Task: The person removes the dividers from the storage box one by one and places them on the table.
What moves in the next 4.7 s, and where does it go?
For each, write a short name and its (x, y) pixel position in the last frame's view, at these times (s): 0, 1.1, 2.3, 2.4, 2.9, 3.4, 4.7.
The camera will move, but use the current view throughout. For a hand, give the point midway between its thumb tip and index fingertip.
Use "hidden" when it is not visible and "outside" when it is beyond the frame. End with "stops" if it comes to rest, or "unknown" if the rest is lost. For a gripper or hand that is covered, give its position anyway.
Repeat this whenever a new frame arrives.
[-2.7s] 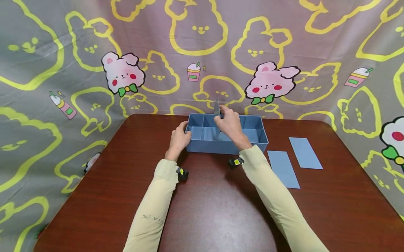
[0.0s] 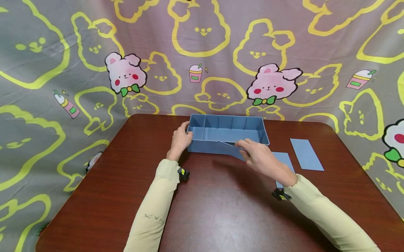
blue plastic divider: (236, 148) (243, 168) (244, 174) stops
right hand: (237, 150) (249, 171) (245, 183) (246, 183) (251, 171) (248, 160) (230, 140)

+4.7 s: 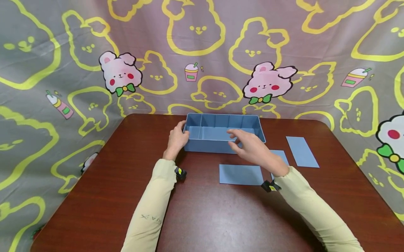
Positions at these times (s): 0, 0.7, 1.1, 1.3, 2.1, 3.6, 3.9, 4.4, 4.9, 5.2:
right hand: (227, 139) (217, 132) (211, 128) (210, 126) (204, 121) (200, 120) stops

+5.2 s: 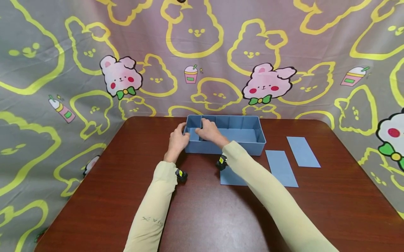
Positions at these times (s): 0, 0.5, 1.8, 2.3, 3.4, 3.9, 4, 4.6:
blue plastic divider: (201, 127) (202, 126) (201, 123) (203, 117) (209, 122) (213, 126) (214, 128) (212, 139)
right hand: (199, 123) (200, 120) (198, 116) (199, 110) (213, 113) (217, 119) (217, 121) (216, 134)

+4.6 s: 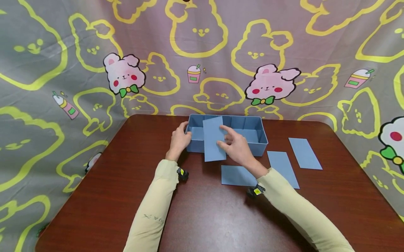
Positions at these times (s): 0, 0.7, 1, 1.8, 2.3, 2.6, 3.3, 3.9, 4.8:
blue plastic divider: (214, 139) (213, 154) (212, 159) (210, 167) (208, 173) (203, 176) stops
right hand: (218, 134) (215, 151) (213, 155) (211, 164) (208, 170) (206, 173) stops

